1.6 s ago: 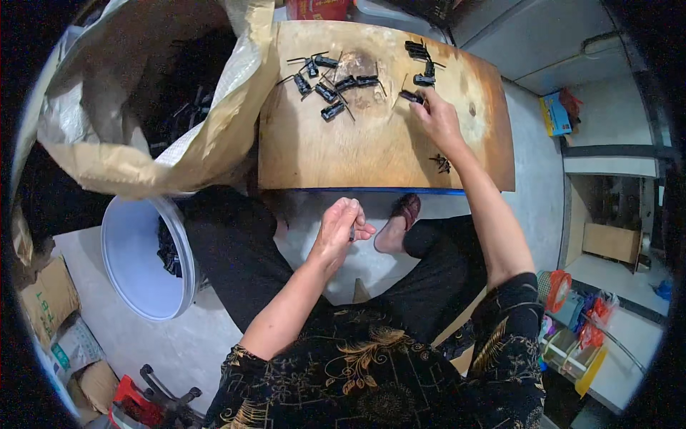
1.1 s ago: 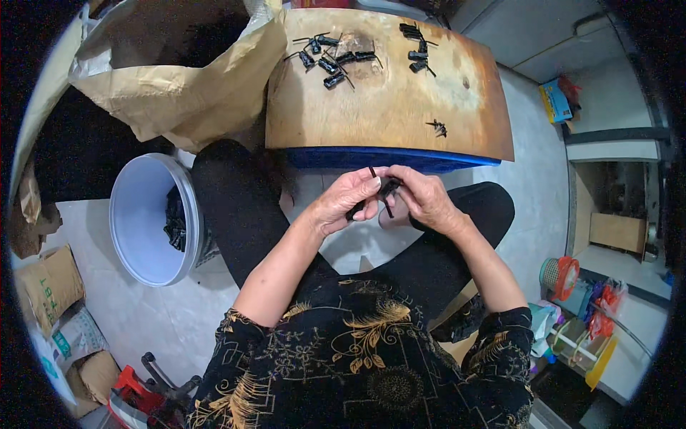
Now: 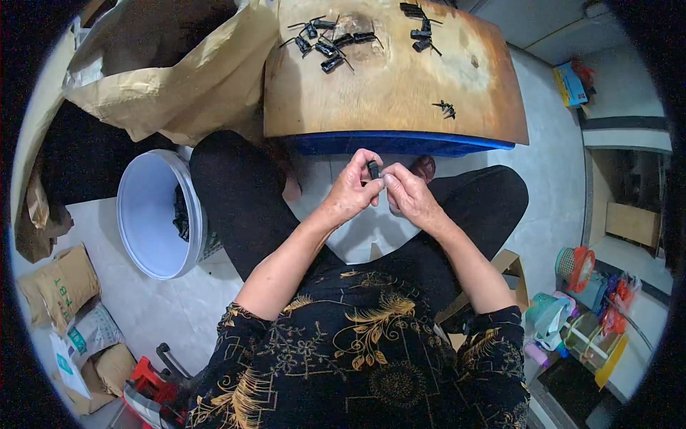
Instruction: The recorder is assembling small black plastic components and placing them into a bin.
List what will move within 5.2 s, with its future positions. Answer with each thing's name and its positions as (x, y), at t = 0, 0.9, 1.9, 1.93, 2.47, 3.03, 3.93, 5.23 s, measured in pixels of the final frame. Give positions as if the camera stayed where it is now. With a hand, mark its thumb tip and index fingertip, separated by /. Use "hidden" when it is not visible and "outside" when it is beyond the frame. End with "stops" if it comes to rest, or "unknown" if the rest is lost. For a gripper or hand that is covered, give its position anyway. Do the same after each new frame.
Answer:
black plastic component with thin prongs: (373, 171) (369, 164) (385, 174) (384, 174) (376, 162) (378, 161) (367, 153) hidden
black plastic component with thin prongs: (422, 45) (422, 45) (422, 45) (422, 45) (422, 45) (422, 45) (419, 46) (412, 70)
left hand: (385, 182)/(380, 167) (374, 172)/(370, 156) (386, 180)/(395, 164) (387, 182)/(395, 164) (377, 172)/(380, 153) (377, 170)/(379, 153) (371, 153)/(373, 143) (371, 146)/(375, 144)
right hand: (386, 178)/(382, 181) (378, 168)/(378, 168) (389, 171)/(385, 170) (390, 169)/(386, 168) (389, 163)/(377, 163) (383, 164)/(375, 157) (433, 55)/(423, 41) (417, 69)/(426, 77)

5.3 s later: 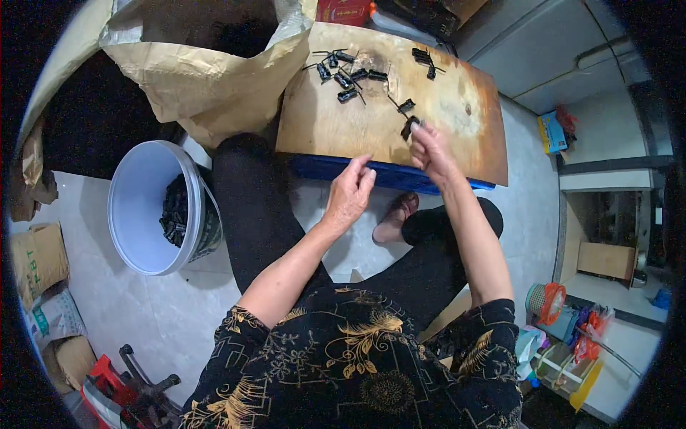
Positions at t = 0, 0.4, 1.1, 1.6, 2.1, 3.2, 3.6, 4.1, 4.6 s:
black plastic component with thin prongs: (409, 128) (389, 183) (379, 180) (377, 178) (372, 182) (375, 186) (380, 195) (373, 184) (362, 185)
left hand: (375, 174)/(372, 162) (389, 198)/(387, 168) (379, 189)/(378, 177) (378, 186)/(379, 174) (372, 187)/(377, 172) (367, 184)/(369, 171) (378, 198)/(379, 181) (377, 195)/(374, 180) (371, 194)/(366, 183)
right hand: (412, 126)/(419, 134) (390, 176)/(391, 179) (391, 184)/(380, 178) (381, 182)/(373, 176) (375, 181)/(369, 176) (385, 185)/(383, 184) (383, 189)/(382, 192) (383, 185)/(376, 198) (368, 189)/(367, 195)

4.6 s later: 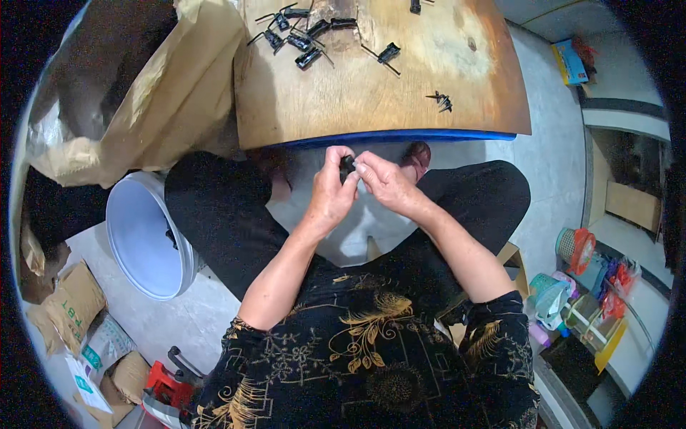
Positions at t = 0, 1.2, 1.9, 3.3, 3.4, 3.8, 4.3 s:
black plastic component with thin prongs: (388, 54) (368, 83) (349, 181) (332, 167) (339, 172) (364, 199) (355, 176)
left hand: (362, 172)/(354, 159) (149, 216)/(131, 209) (350, 177)/(350, 155) (334, 165)/(331, 148) (338, 166)/(338, 147) (360, 194)/(372, 173) (353, 181)/(357, 160)
right hand: (357, 167)/(359, 172) (386, 102)/(388, 107) (369, 192)/(371, 191) (358, 167)/(354, 164) (362, 167)/(358, 164) (368, 185)/(362, 179) (371, 170)/(358, 170)

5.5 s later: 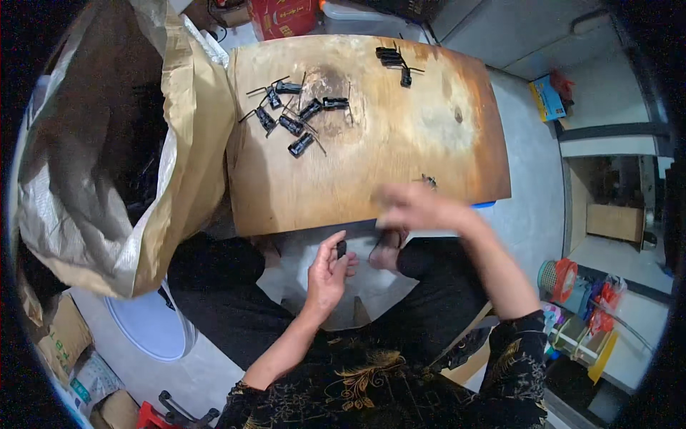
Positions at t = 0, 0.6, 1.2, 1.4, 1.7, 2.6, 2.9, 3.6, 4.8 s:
black plastic component with thin prongs: (341, 250) (359, 268) (349, 281) (341, 279) hidden hidden hidden hidden hidden
black plastic component with thin prongs: (406, 77) (406, 77) (406, 77) (380, 163) (385, 163) (348, 259) (353, 260) (343, 261) (343, 265)
black plastic component with thin prongs: (391, 61) (378, 101) (371, 148) stops
black plastic component with thin prongs: (387, 53) (374, 93) (360, 135) stops
left hand: (347, 259)/(345, 237) (367, 272)/(366, 259) (353, 258)/(354, 260) (343, 260)/(346, 255) (338, 253)/(341, 247) (354, 264)/(331, 228) (351, 267)/(344, 234) (354, 260)/(344, 245) (353, 267)/(346, 249)
right hand: (385, 211)/(380, 190) (381, 105)/(389, 88) (397, 146)/(398, 142) (401, 157)/(403, 152) (411, 154)/(414, 159) (357, 256)/(355, 244) (353, 261)/(352, 245) (355, 257)/(353, 260) (355, 262)/(356, 264)

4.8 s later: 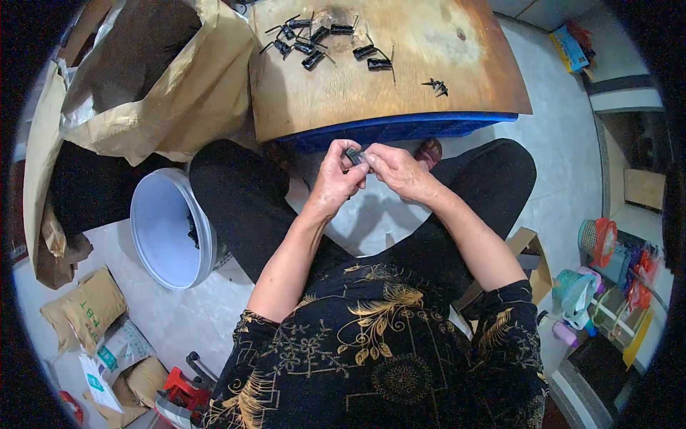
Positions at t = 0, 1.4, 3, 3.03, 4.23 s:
black plastic component with thin prongs: (379, 64) (379, 64) (379, 64) (379, 64) (375, 78)
left hand: (367, 166)/(359, 149) (355, 155)/(365, 137) (352, 156)/(351, 138) (351, 155)/(350, 137) (346, 149)/(310, 96)
right hand: (367, 157)/(370, 164) (365, 147)/(364, 146) (355, 148)/(348, 142) (353, 147)/(346, 142) (398, 94)/(402, 104)

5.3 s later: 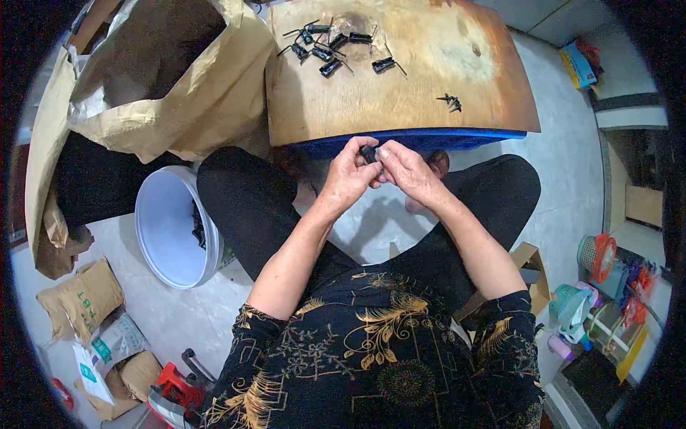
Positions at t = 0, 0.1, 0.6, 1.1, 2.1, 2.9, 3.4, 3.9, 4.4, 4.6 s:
black plastic component with thin prongs: (369, 154) (369, 156) (367, 157) (365, 156) (363, 149) (378, 151) (376, 144) (375, 142) (366, 140) (354, 137)
left hand: (379, 164)/(377, 145) (380, 165)/(378, 147) (378, 168)/(376, 152) (374, 165)/(369, 153) (362, 144)/(365, 127) (383, 162)/(386, 141) (378, 154)/(379, 134) (375, 151)/(377, 136) (371, 154)/(368, 133) (359, 137)/(359, 128)
right hand: (384, 150)/(382, 163) (382, 153)/(382, 166) (379, 158)/(378, 166) (375, 157)/(375, 164) (384, 147)/(381, 149) (384, 144)/(381, 145) (383, 147)/(375, 144) (379, 144)/(371, 141) (371, 141)/(366, 147) (400, 87)/(411, 79)

